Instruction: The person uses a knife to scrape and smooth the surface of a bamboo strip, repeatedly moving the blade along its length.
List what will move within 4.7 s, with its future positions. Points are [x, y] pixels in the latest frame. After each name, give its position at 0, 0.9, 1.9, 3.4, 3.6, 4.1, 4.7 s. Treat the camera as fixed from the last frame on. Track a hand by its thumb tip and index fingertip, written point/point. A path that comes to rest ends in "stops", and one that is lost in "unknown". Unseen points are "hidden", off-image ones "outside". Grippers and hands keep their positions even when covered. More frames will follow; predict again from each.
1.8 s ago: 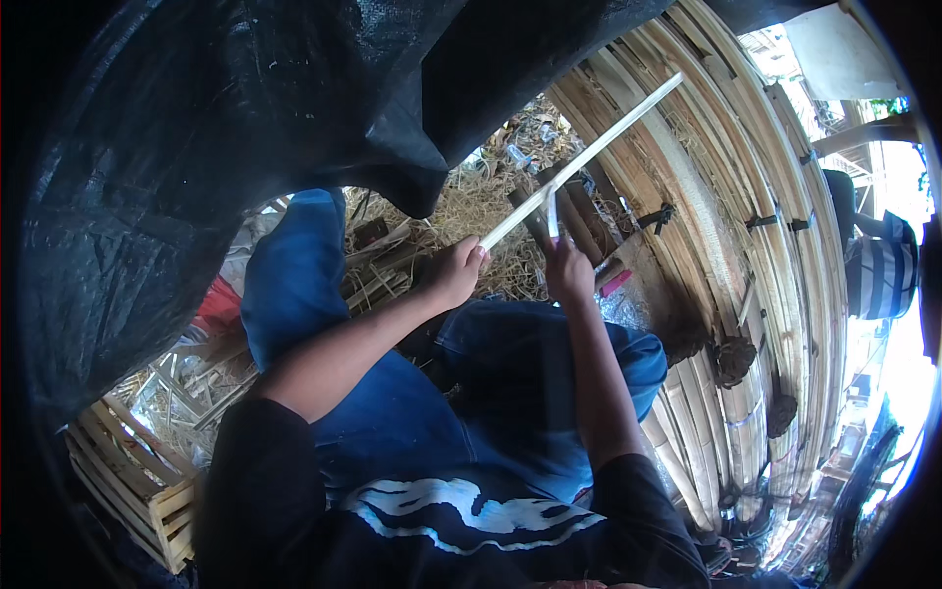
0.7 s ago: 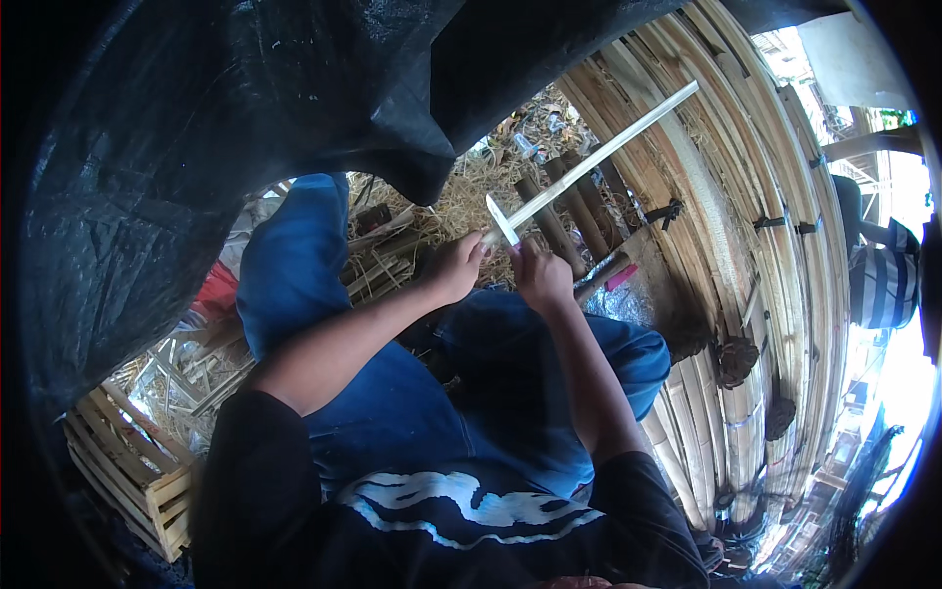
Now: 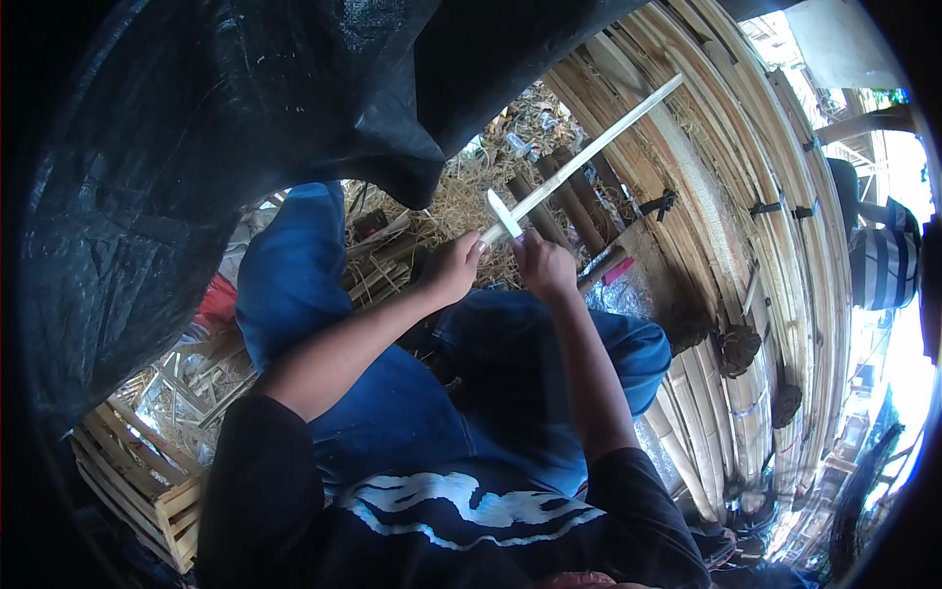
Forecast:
long pale bamboo strip: [578, 161] [596, 148] [639, 52] [616, 131] [613, 147] [631, 170] [634, 157]
knife with pink handle: [512, 227] [607, 210] [770, 551] [699, 215] [649, 191] [600, 201] [596, 190]
left hand: [479, 244]/[478, 251] [500, 234]/[500, 238] [518, 176]/[504, 182] [516, 223]/[505, 239] [513, 232]/[502, 248] [528, 244]/[512, 257] [538, 236]/[517, 250]
right hand: [515, 241]/[530, 247] [600, 225]/[608, 212] [777, 542]/[771, 515] [706, 188]/[691, 190] [647, 173]/[650, 189] [615, 206]/[623, 205] [618, 183]/[614, 203]

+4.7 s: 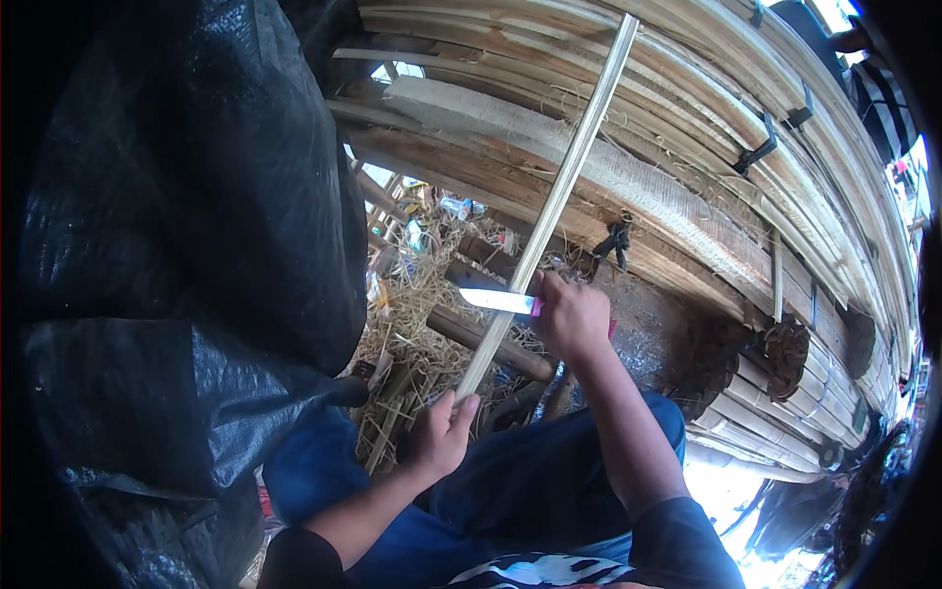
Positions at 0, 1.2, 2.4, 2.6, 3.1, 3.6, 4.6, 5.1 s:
long pale bamboo strip: [551, 214] [536, 241] [573, 251] [569, 248] [546, 244] [547, 248] [534, 243] [588, 256]
knife with pink handle: [518, 303] [540, 282] [601, 238] [603, 237] [553, 264] [540, 285] [534, 266] [732, 145]
left hand: [475, 400]/[465, 415] [468, 399]/[465, 409] [472, 432]/[460, 445] [471, 432]/[457, 446] [459, 426]/[450, 437] [461, 421]/[449, 434] [455, 424]/[442, 435] [457, 474]/[445, 480]
right hand: [539, 278]/[549, 301] [552, 272]/[567, 288] [603, 250]/[606, 264] [598, 255]/[601, 267] [570, 276]/[572, 280] [563, 290]/[566, 292] [562, 273]/[564, 277] [756, 193]/[745, 203]

